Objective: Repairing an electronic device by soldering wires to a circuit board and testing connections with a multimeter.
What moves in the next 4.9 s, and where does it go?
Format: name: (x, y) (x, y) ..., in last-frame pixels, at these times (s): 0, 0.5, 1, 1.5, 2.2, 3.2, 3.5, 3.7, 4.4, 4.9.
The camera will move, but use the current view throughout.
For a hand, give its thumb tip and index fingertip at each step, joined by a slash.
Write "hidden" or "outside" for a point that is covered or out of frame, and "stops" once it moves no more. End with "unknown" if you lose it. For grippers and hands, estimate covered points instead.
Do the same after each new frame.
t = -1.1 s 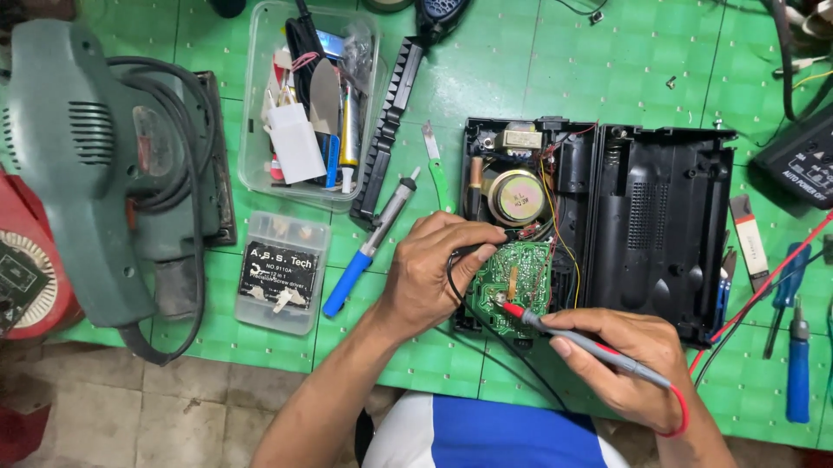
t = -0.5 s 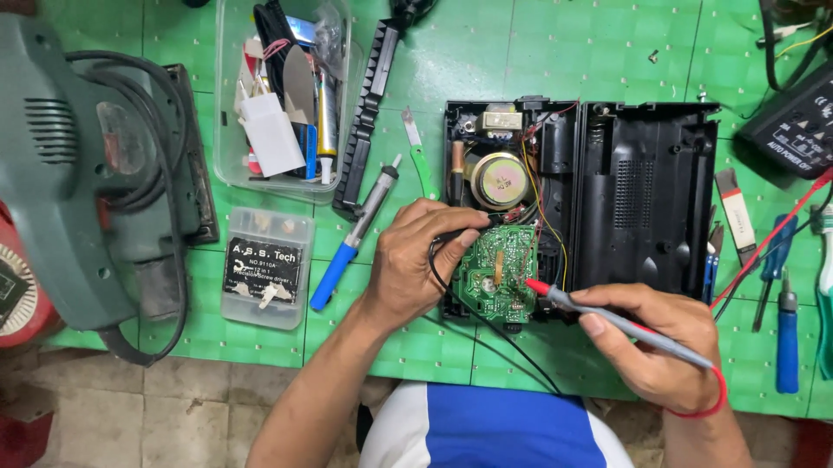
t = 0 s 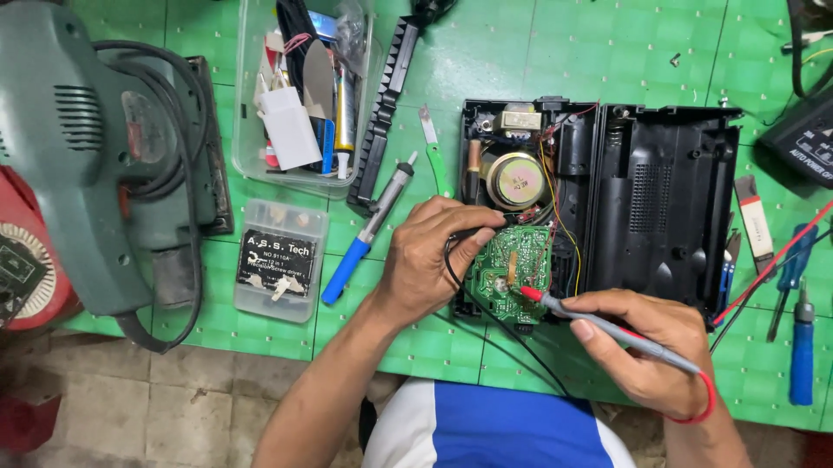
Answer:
red and grey multimeter probe: (607, 328) (608, 328) (607, 326) (690, 317) (719, 339) (688, 339) (685, 338) (692, 340) stops
right hand: (576, 322)/(571, 306) (578, 322)/(572, 304) (578, 322)/(572, 305) (655, 299)/(659, 283) (678, 314)/(677, 307) (644, 316)/(643, 318) (642, 316)/(640, 316) (649, 317)/(647, 315) (653, 318)/(655, 318) (655, 319)/(656, 316)

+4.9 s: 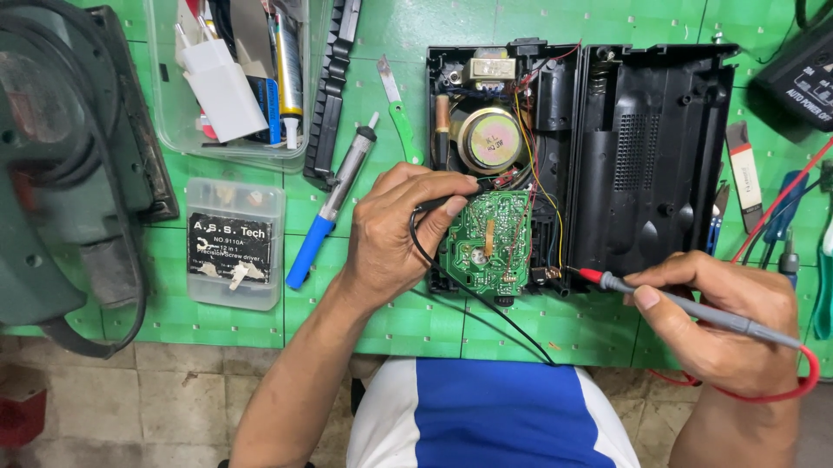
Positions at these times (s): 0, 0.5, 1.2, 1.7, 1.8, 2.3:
red and grey multimeter probe: (686, 307) (685, 307) (678, 296) (600, 259) (596, 258) (587, 255)
right hand: (641, 284)/(642, 280) (641, 284)/(639, 283) (637, 276)/(637, 264) (564, 243)/(565, 226) (560, 241)/(561, 225) (552, 240)/(554, 223)

